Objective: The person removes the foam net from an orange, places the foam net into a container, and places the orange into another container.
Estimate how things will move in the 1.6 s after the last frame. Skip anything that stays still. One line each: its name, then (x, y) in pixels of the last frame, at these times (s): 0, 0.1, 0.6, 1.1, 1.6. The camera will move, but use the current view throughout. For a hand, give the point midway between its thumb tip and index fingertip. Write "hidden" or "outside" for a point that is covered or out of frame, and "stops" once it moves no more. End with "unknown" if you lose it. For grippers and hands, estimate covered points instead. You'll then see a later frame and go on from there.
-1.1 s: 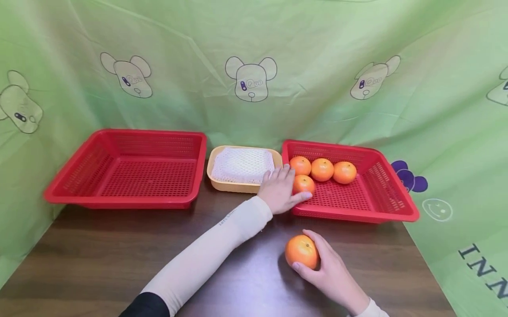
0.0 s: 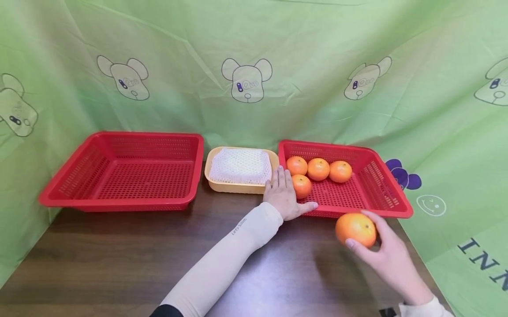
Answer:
orange: (356, 230) (359, 218) (344, 178) (326, 181) (322, 188)
right hand: (360, 226) (364, 214) (350, 175) (332, 177) (327, 184)

